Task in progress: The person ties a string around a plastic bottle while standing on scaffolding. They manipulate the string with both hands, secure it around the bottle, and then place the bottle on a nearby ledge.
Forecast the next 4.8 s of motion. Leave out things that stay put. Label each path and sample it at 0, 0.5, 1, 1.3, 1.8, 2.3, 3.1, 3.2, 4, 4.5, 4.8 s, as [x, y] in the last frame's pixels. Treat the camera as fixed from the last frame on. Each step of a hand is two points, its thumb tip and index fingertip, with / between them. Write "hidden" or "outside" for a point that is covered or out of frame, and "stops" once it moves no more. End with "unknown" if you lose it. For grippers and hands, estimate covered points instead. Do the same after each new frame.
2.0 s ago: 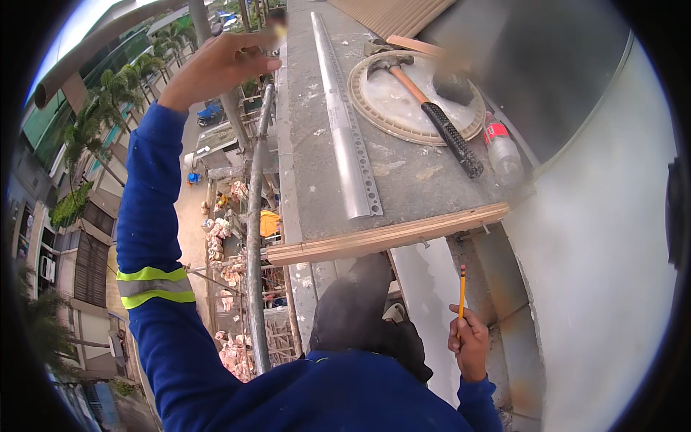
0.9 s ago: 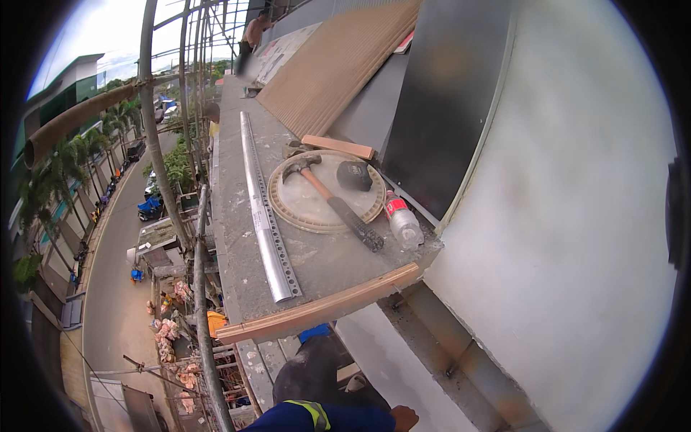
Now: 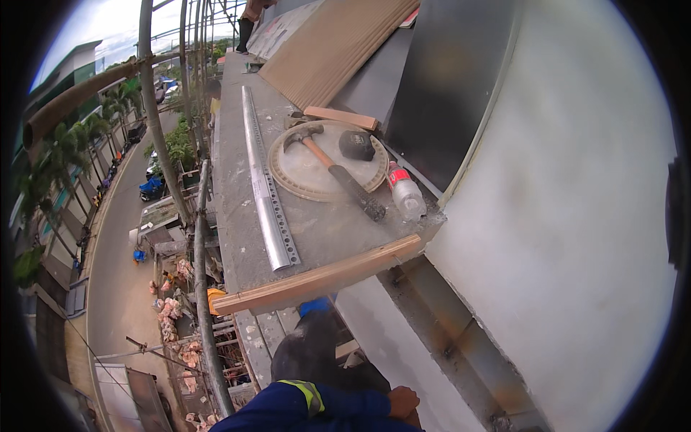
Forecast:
clear plastic bottle with red label and cap: [405, 191] [405, 191] [405, 191] [405, 191] [405, 191] [405, 191] [440, 161] [436, 171] [297, 342] [277, 337] [178, 309]
thin nylon string: hidden hidden hidden hidden hidden hidden hidden hidden hidden [322, 349] [302, 336]
long metal nail: hidden hidden hidden hidden hidden hidden hidden hidden [321, 325] [338, 329] [347, 339]
left hand: [406, 410]/[408, 405] [405, 410]/[406, 405] [403, 410]/[404, 405] [404, 411]/[404, 405] [390, 395]/[381, 389] [346, 367]/[352, 352] [355, 378]/[353, 364] [359, 380]/[358, 358] [307, 352]/[282, 307] [303, 347]/[268, 310] [126, 306]/[150, 259]
right hand: [392, 389]/[390, 387] [394, 411]/[393, 409] [396, 412]/[395, 409] [392, 412]/[392, 409] [399, 411]/[398, 408] [407, 181]/[428, 161] [447, 168]/[455, 145] [457, 196]/[451, 165] [323, 338]/[319, 326] [332, 338]/[331, 336] [341, 344]/[341, 341]

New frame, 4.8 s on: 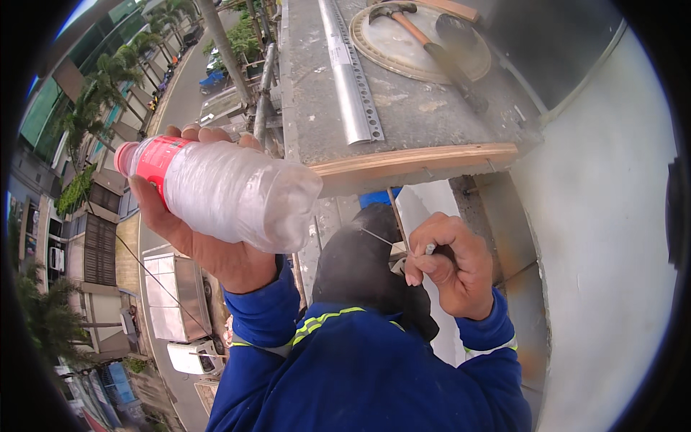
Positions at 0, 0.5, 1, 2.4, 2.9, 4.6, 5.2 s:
clear plastic bottle with red label and cap: [214, 189] [142, 109] [178, 81] [413, 55] [402, 87] [327, 294] [349, 269]
thin nylon string: [378, 237] [493, 202] [507, 278] [511, 240] [474, 109] [395, 308] [409, 267]
long metal nail: [429, 249] [634, 202] hidden hidden hidden [461, 247] [443, 248]
left hand: [141, 192]/[182, 129] [100, 111]/[118, 86] [110, 48]/outside [462, 53]/[421, 1] [432, 74]/[395, 48] [327, 328]/[333, 254] [363, 278]/[358, 239]
right hand: [420, 255]/[420, 250] [645, 202]/[641, 198] [661, 199]/[659, 190] [550, 154]/[542, 152] [568, 125]/[561, 127] [441, 247]/[438, 245] [445, 237]/[431, 232]

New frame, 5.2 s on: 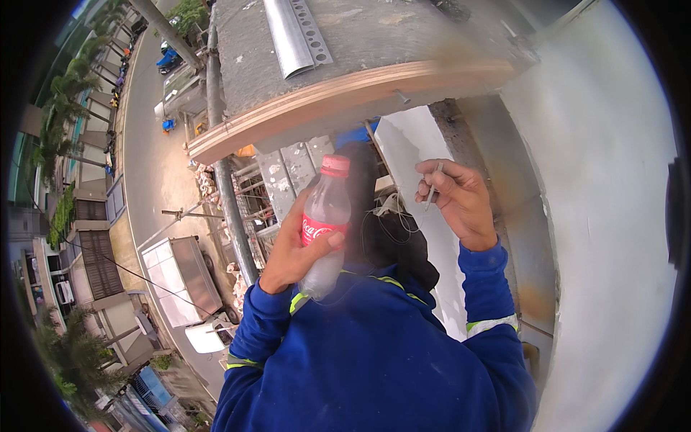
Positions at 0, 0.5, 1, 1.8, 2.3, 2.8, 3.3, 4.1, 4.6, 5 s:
clear plastic bottle with red label and cap: [324, 228] [349, 223] [352, 221] [346, 222] [344, 221] [348, 221] [341, 219] [352, 222] [354, 229] [357, 239]
long metal nail: [433, 188] [391, 184] [383, 185] [373, 192] [364, 183] [368, 187] [364, 185] [375, 190] [380, 195] [408, 181]
left hand: [340, 238]/[331, 189] [362, 237]/[367, 196] [369, 244]/[365, 199] [366, 242]/[358, 207] [365, 238]/[357, 208] [366, 241]/[358, 212] [364, 240]/[355, 209] [370, 245]/[363, 205] [371, 254]/[368, 212] [366, 268]/[372, 217]
right hand: [434, 175]/[416, 169] [397, 180]/[380, 173] [381, 196]/[376, 189] [379, 197]/[377, 196] [381, 197]/[379, 196] [378, 198]/[376, 196] [387, 199]/[387, 194] [384, 200]/[380, 198] [387, 193]/[386, 192] [374, 204]/[372, 202]

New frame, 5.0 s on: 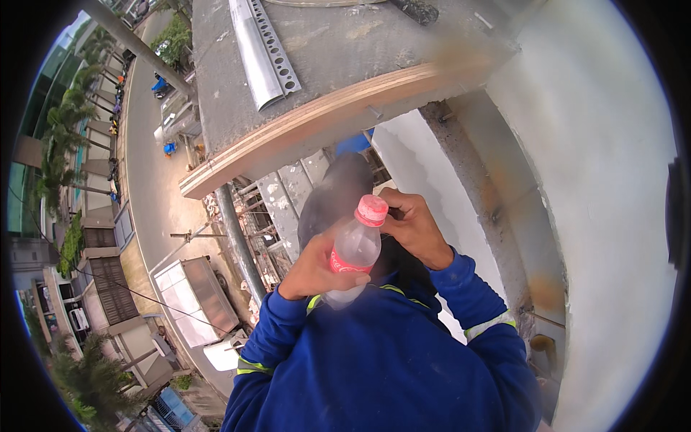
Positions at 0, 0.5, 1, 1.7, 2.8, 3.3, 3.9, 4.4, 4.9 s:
clear plastic bottle with red label and cap: [354, 254] [350, 268] [317, 260] [290, 244] [313, 237] [329, 247] [299, 257] [286, 247] [312, 243]
thin nylon string: [387, 229] [390, 227] [374, 234] [355, 224] [370, 250] [373, 238] [364, 229] [356, 217] [357, 234]
long metal nail: [399, 192] [438, 167] [364, 38] [352, 35] stops
left hand: [365, 281]/[368, 230] [357, 304]/[368, 255] [327, 303]/[338, 243] [293, 233]/[294, 220] [325, 231]/[314, 203] [332, 265]/[344, 235] [295, 265]/[315, 241] [286, 243]/[297, 229] [326, 250]/[323, 237]
right hand: [368, 219]/[366, 217] [451, 133]/[443, 130] outside [472, 168]/[467, 142] [380, 221]/[371, 220] [388, 198]/[372, 196] [413, 172]/[412, 164] [416, 188]/[416, 185] [357, 214]/[359, 214]

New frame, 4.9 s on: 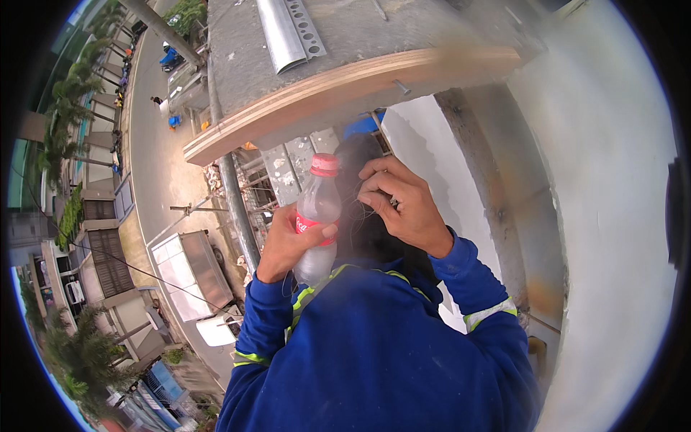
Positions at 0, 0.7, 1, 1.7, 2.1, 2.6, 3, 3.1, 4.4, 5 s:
clear plastic bottle with red label and cap: [317, 220] [321, 224] [312, 222] [307, 208] [323, 210] [331, 212] [324, 215] stops
thin nylon string: [365, 215] [366, 225] [362, 219] [357, 196] [367, 182] [370, 220] [369, 216] [364, 223] [368, 226] [371, 229]
left hand: [332, 229]/[329, 215] [320, 229]/[332, 212] [294, 223]/[328, 209] [295, 207]/[322, 188] [337, 222]/[333, 200] [354, 225]/[342, 202] [342, 230]/[337, 209] [333, 233]/[335, 208] [336, 250]/[332, 205] [326, 264]/[336, 202]
right hand: [368, 193]/[369, 194] [365, 195]/[361, 193] [371, 182]/[368, 178] [369, 217]/[364, 211] [369, 228]/[368, 219] [377, 206]/[381, 196] [373, 186]/[368, 185] [381, 180]/[374, 177] [368, 206]/[364, 201] [372, 198]/[366, 199]

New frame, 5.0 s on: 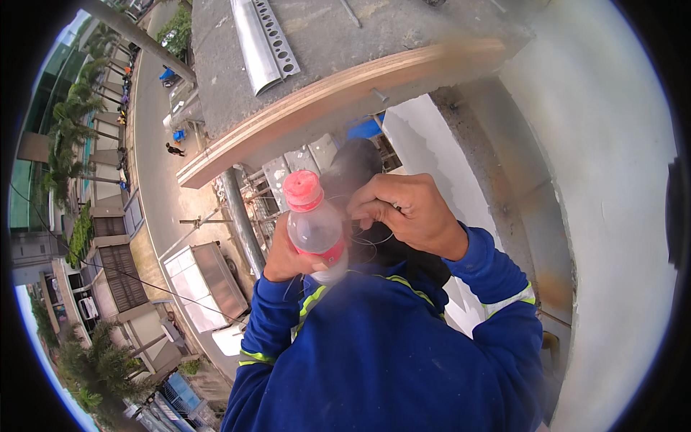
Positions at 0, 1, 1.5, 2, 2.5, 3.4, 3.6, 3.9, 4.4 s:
clear plastic bottle with red label and cap: [317, 230] [302, 210] [305, 209] [308, 220] [315, 215] [320, 207] [319, 206] [326, 208] [327, 209]
thin nylon string: [365, 238] [366, 217] [365, 218] [365, 230] [373, 219] [370, 212] [371, 206] [375, 208] [377, 207]
left hand: [321, 274]/[332, 212] [295, 252]/[319, 192] [295, 258]/[327, 189] [297, 274]/[330, 204] [302, 246]/[338, 196] [330, 230]/[340, 193] [332, 229]/[341, 195] [342, 233]/[346, 200] [345, 237]/[347, 202]
right hand: [363, 207]/[357, 208] [345, 193]/[346, 184] [349, 198]/[346, 187] [348, 217]/[347, 206] [355, 207]/[358, 198] [363, 205]/[361, 193] [365, 202]/[364, 184] [363, 204]/[359, 181] [362, 197]/[359, 187]

